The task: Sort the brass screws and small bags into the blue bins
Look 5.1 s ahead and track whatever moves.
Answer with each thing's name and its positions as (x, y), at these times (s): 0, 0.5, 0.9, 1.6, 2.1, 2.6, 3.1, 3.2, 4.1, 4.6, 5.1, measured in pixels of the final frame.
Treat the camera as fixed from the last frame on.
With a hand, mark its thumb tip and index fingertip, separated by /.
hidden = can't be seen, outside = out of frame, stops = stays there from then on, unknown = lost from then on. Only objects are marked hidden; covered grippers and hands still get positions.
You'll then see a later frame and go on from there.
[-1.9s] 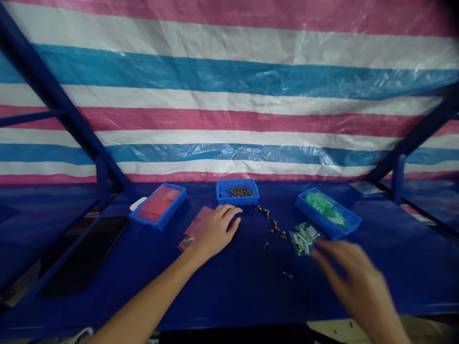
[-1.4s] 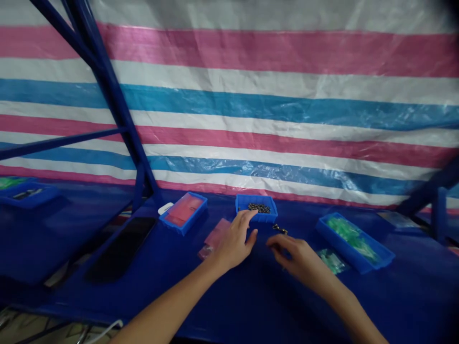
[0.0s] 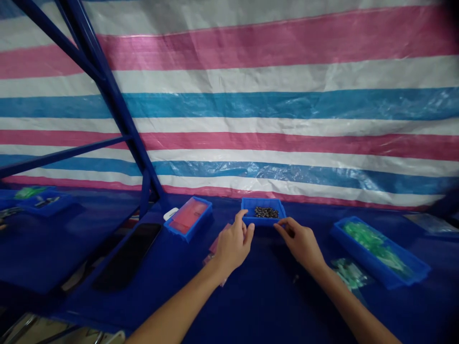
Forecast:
brass screw: (296, 278) (296, 278) (279, 256) (268, 239) (272, 225) hidden hidden hidden hidden hidden hidden
brass screw: hidden hidden hidden hidden hidden (291, 255) (281, 251) (275, 248) (266, 239) (272, 223) hidden
left hand: (251, 225)/(247, 212) (254, 231)/(254, 223) (259, 236)/(259, 228) (267, 244)/(266, 242) (264, 239)/(263, 226) (255, 230)/(251, 235) (263, 244)/(259, 248) (264, 245)/(261, 248) (264, 244)/(264, 241) (259, 237)/(261, 227) (251, 230)/(254, 227)
right hand: (275, 224)/(277, 227) (302, 277)/(294, 268) (284, 263)/(278, 261) (271, 239)/(269, 242) (275, 227)/(277, 227) (290, 246)/(294, 247) (287, 256)/(280, 256) (280, 253)/(274, 254) (270, 241)/(267, 242) (274, 226)/(275, 228) (296, 230)/(301, 233)

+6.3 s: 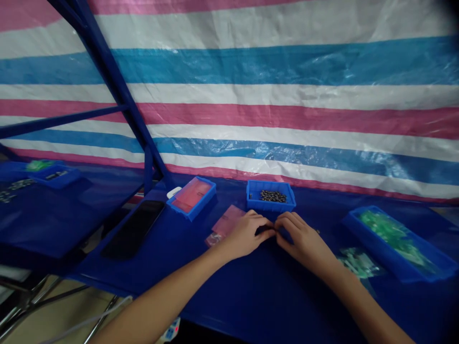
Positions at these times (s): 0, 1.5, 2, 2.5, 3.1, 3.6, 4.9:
brass screw: (275, 227) (288, 197) hidden hidden hidden hidden hidden
brass screw: hidden hidden (295, 221) (286, 220) (273, 223) (274, 223) hidden
left hand: (276, 233)/(276, 230) (258, 207)/(257, 217) (259, 209)/(257, 221) (262, 213)/(259, 223) (274, 228)/(273, 225) (272, 226)/(274, 223) (259, 214)/(261, 215)
right hand: (277, 231)/(276, 231) (291, 202)/(294, 209) (300, 223)/(302, 220) (290, 223)/(284, 220) (276, 226)/(272, 225) (277, 227)/(275, 229) (293, 219)/(291, 220)

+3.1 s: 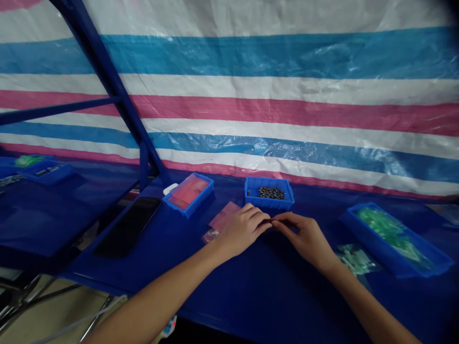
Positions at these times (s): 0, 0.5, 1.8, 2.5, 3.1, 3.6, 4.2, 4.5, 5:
brass screw: hidden hidden (289, 216) (272, 219) (279, 198) hidden hidden hidden hidden
brass screw: hidden hidden hidden hidden hidden (289, 212) (283, 217) (270, 219) (268, 219)
left hand: (272, 225)/(271, 222) (271, 223)/(272, 221) (258, 211)/(259, 212) (272, 222)/(275, 224) (255, 202)/(257, 205) (251, 204)/(251, 207) (256, 208)/(258, 205) (267, 222)/(272, 221) (266, 224)/(269, 222)
right hand: (274, 223)/(271, 222) (276, 225)/(273, 226) (291, 216)/(290, 217) (277, 224)/(274, 221) (281, 204)/(284, 209) (297, 211)/(303, 216) (287, 218)/(284, 217) (279, 222)/(271, 219) (277, 224)/(271, 217)

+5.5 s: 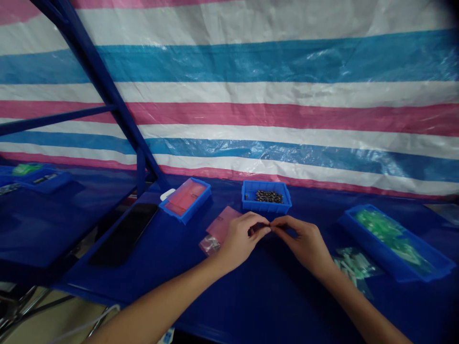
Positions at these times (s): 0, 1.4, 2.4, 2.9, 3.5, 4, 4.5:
brass screw: hidden (305, 232) (266, 225) (284, 202) hidden hidden hidden
brass screw: hidden hidden hidden hidden (297, 232) (276, 232) (269, 228)
left hand: (270, 229)/(271, 226) (257, 217)/(260, 210) (267, 228)/(267, 226) (257, 215)/(258, 201) (256, 218)/(262, 216) (269, 232)/(269, 227) (268, 230)/(271, 227)
right hand: (273, 228)/(270, 226) (310, 230)/(310, 228) (271, 224)/(267, 227) (289, 202)/(296, 214) (297, 232)/(300, 233) (280, 236)/(275, 230) (273, 232)/(271, 234)

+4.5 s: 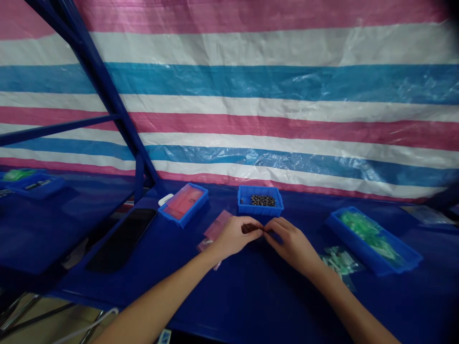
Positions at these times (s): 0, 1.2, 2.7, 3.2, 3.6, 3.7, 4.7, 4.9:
empty pink plastic bag: (218, 226) (218, 226) (243, 233) (250, 228) (255, 214) (263, 222) (265, 231) (253, 205)
pink bag of metal parts: (206, 247) (206, 247) (224, 264) (236, 255) stops
green bag of small parts: (340, 262) (340, 262) (281, 237) (272, 239) (276, 244) stops
left hand: (262, 232)/(265, 229) (251, 216)/(256, 215) (243, 226)/(244, 228) (251, 232)/(249, 227) (246, 206)/(248, 209) (253, 212)/(255, 214) (266, 233)/(264, 230) (243, 207)/(241, 200)
right hand: (267, 234)/(265, 235) (306, 258)/(299, 245) (260, 236)/(252, 219) (285, 226)/(274, 221) (272, 230)/(268, 217) (266, 236)/(263, 224) (279, 222)/(277, 229) (287, 216)/(281, 224)

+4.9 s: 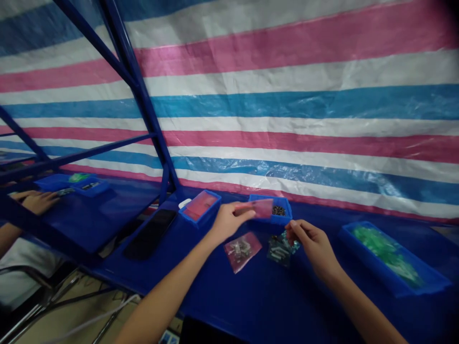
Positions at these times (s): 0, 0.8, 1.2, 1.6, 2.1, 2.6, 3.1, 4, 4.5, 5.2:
empty pink plastic bag: (257, 208) (203, 203) stops
green bag of small parts: (282, 248) (282, 248) (282, 248) (282, 248) (278, 249) (283, 240) (275, 240) (270, 234) stops
left hand: (251, 212)/(250, 207) (198, 213)/(203, 203) (193, 221)/(199, 215) (203, 211)/(204, 210) (263, 218)/(256, 219) (268, 236)/(268, 237) (274, 245)/(272, 241) (269, 234)/(265, 239) (270, 236)/(264, 239) (268, 237)/(270, 235)
right hand: (291, 223)/(286, 231) (288, 226)/(283, 237) (286, 229)/(285, 241) (281, 238)/(285, 243) (276, 254)/(283, 247) (274, 252)/(285, 252) (275, 239)/(274, 232) (275, 238)/(273, 243) (275, 239)/(277, 250) (274, 239)/(273, 238)

